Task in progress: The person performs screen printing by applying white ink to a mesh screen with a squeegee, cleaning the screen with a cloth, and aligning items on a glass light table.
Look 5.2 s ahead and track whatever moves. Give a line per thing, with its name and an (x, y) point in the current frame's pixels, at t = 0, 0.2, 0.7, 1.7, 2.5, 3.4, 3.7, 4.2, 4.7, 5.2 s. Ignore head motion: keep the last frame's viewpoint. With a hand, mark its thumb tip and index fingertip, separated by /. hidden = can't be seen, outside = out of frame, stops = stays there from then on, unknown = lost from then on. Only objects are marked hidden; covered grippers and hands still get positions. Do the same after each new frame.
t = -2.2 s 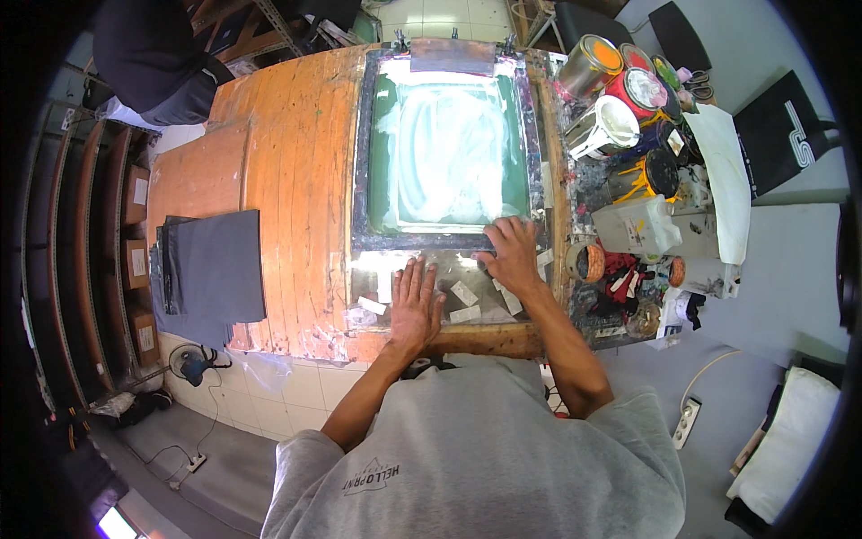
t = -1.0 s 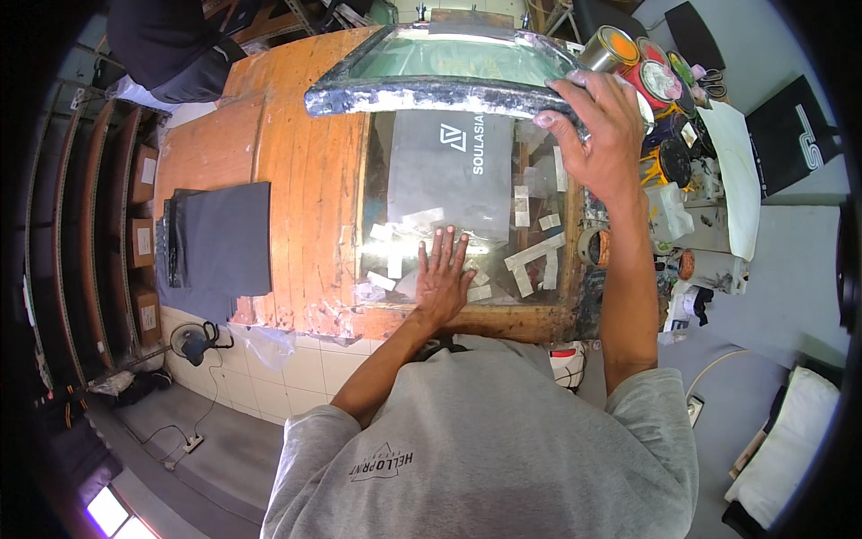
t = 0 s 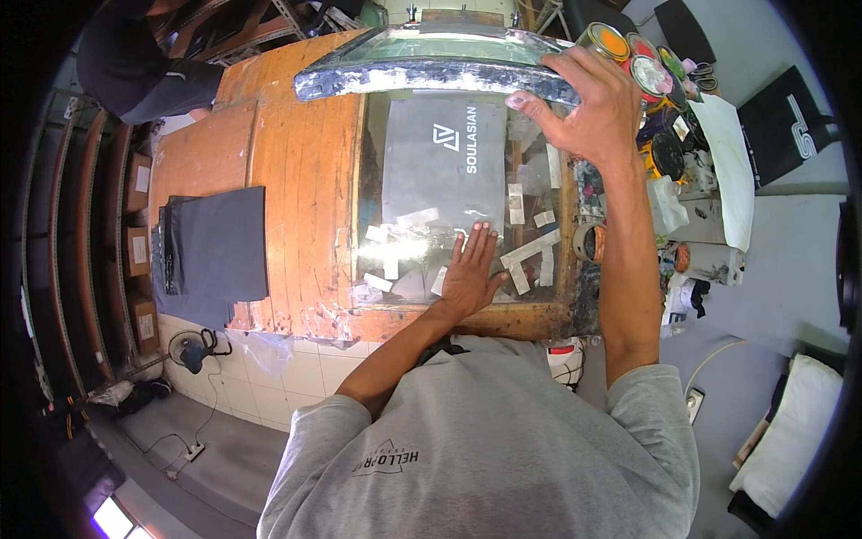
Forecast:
green mesh printing screen frame: (444, 57) (443, 57) (443, 56) (474, 64) (458, 59) (461, 60) (472, 66) (469, 53) stops
small white rag: hidden hidden hidden hidden (647, 262) (675, 186) (660, 187) (659, 186) (655, 190) (666, 161)
translucent plastic jug: (667, 206) (667, 206) (667, 206) (667, 206) (667, 206) (658, 206) (641, 203) (638, 205) (635, 206) (648, 196)
left hand: (507, 274)/(492, 234) (507, 280)/(501, 238) (503, 277)/(489, 233) (330, 117)/(337, 118) (304, 106)/(311, 108) (318, 109)/(321, 112) (337, 113)/(337, 112) (350, 114)/(347, 111) (350, 113)/(349, 115) (343, 101)/(341, 101)
right hand: (513, 104)/(548, 68) (511, 99)/(546, 67) (515, 97)/(546, 65) (501, 248)/(503, 226) (655, 266)/(657, 265) (679, 199)/(684, 192) (668, 208)/(667, 189) (654, 200)/(671, 182) (659, 201)/(671, 185) (659, 184)/(678, 144)

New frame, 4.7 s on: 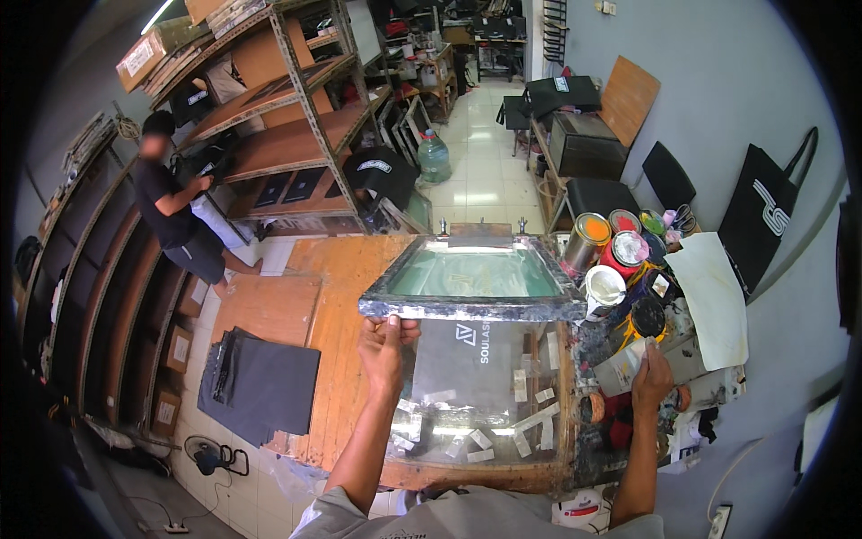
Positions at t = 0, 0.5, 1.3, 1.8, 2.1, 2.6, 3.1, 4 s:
small white rag: (638, 350) (639, 325) (637, 359) (643, 307) (642, 326) (587, 317) (540, 309) (491, 364)
translucent plastic jug: (621, 369) (625, 359) (658, 413) (636, 355) (624, 354) (629, 363) stops
tape roll with orange core: (591, 408) (591, 408) (591, 408) (591, 408) (591, 408) (589, 407) (552, 302) hidden
left hand: (394, 316)/(393, 317) (390, 307)/(389, 306) (392, 303)/(390, 308) (392, 302)/(390, 305) (388, 296)/(382, 297) (382, 287)/(378, 289) (380, 279)/(379, 280) (399, 321)/(394, 311)
right hand: (643, 358)/(652, 341) (636, 345)/(646, 307) (650, 383)/(632, 358) (646, 339)/(640, 296) (637, 352)/(645, 320) (606, 406)/(606, 394) (551, 325)/(552, 321) (495, 372)/(488, 362)

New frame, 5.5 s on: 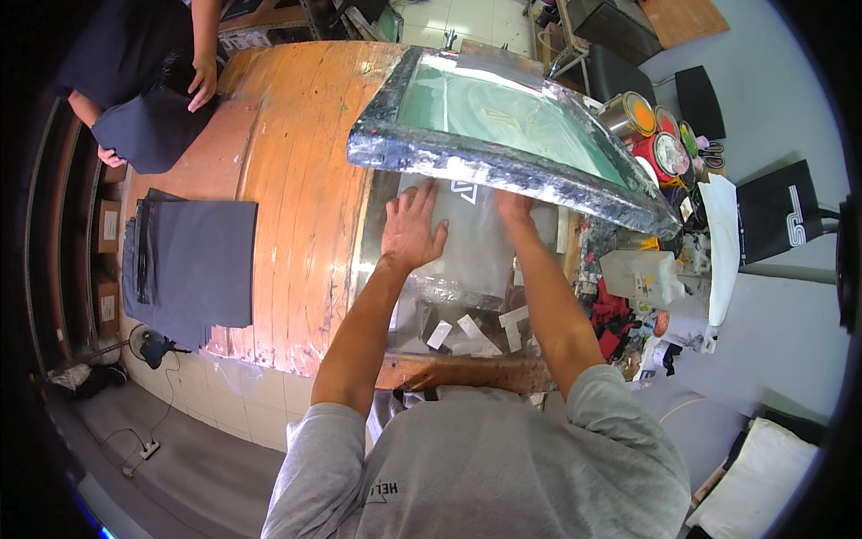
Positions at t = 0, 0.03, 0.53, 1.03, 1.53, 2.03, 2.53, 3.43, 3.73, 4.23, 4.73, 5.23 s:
small white rag: hidden hidden (479, 202) (475, 206) (471, 211) (467, 216) (497, 210) (489, 203) (487, 201) (513, 243) (539, 290) (656, 351)
left hand: (444, 224)/(432, 185) (444, 223)/(432, 184) (439, 219)/(434, 184) (430, 217)/(419, 185) (422, 215)/(414, 184) (423, 213)/(416, 181) (423, 214)/(415, 183) (424, 213)/(417, 181) (421, 212)/(417, 178) (429, 211)/(427, 175) (407, 207)/(411, 172) (397, 203)/(406, 168)
right hand: (494, 170)/(501, 156) (494, 168)/(501, 154) (491, 192)/(505, 183) (450, 211)/(459, 185) (430, 204)/(452, 180) (471, 232)/(464, 215) (481, 231)/(488, 206) (432, 212)/(451, 187) (443, 214)/(474, 187) (468, 186)/(472, 181) (555, 294)/(558, 289) (661, 357)/(665, 357)

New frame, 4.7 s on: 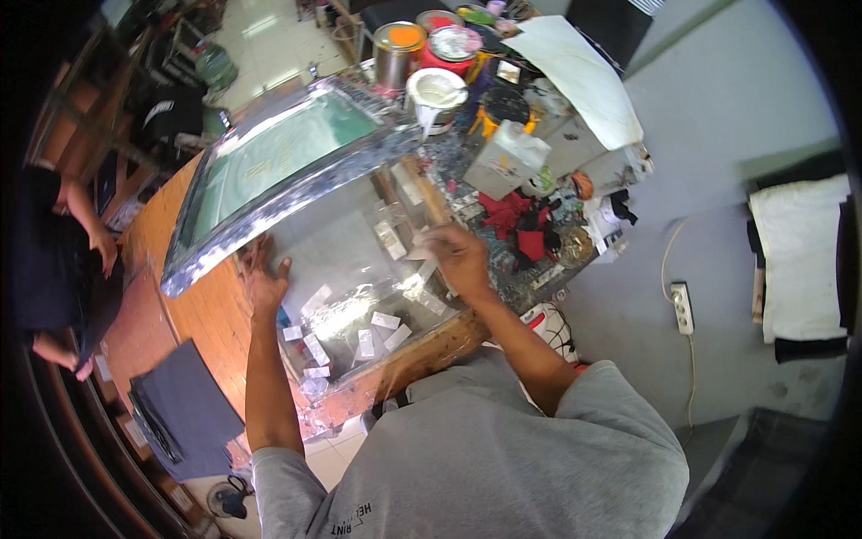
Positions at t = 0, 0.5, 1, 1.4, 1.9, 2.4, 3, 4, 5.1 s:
small white rag: (422, 248) (594, 211) (580, 211) (580, 211) (580, 211) (580, 211) hidden hidden hidden
red rag: (502, 213) (502, 213) (498, 211) (495, 224) (375, 247) (354, 242) (372, 195) (364, 178) (376, 192)
right hand: (431, 242)/(428, 236) (601, 213)/(605, 210) (498, 221)/(496, 208) (505, 214)/(507, 207) (387, 255)/(383, 246) (359, 267)/(351, 254) (312, 199)/(307, 192) (311, 184)/(310, 181) (341, 216)/(330, 211)

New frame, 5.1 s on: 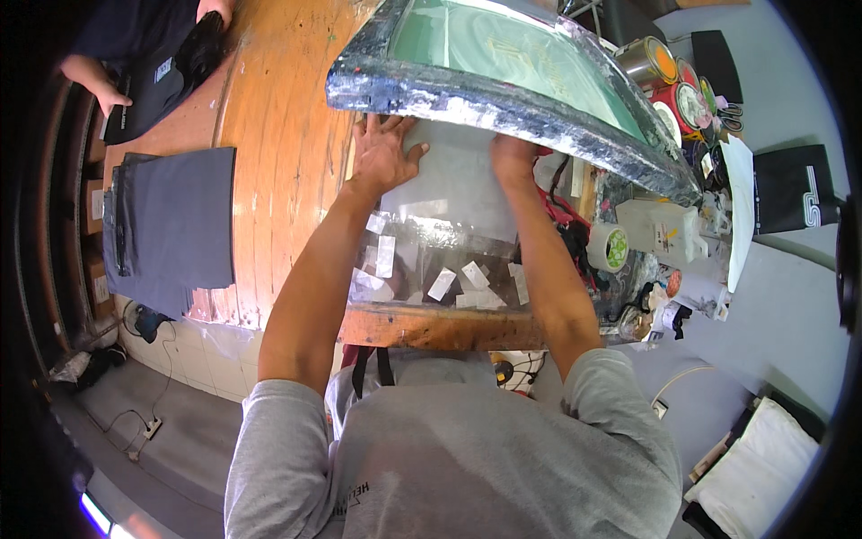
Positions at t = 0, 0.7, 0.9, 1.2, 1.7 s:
red rag: (541, 152) (506, 162) (537, 167) (515, 186) (501, 155)
right hand: (485, 142)/(478, 129) (493, 173)/(481, 157) (477, 134)/(479, 124) (503, 107)/(508, 93) (499, 169)/(501, 158)

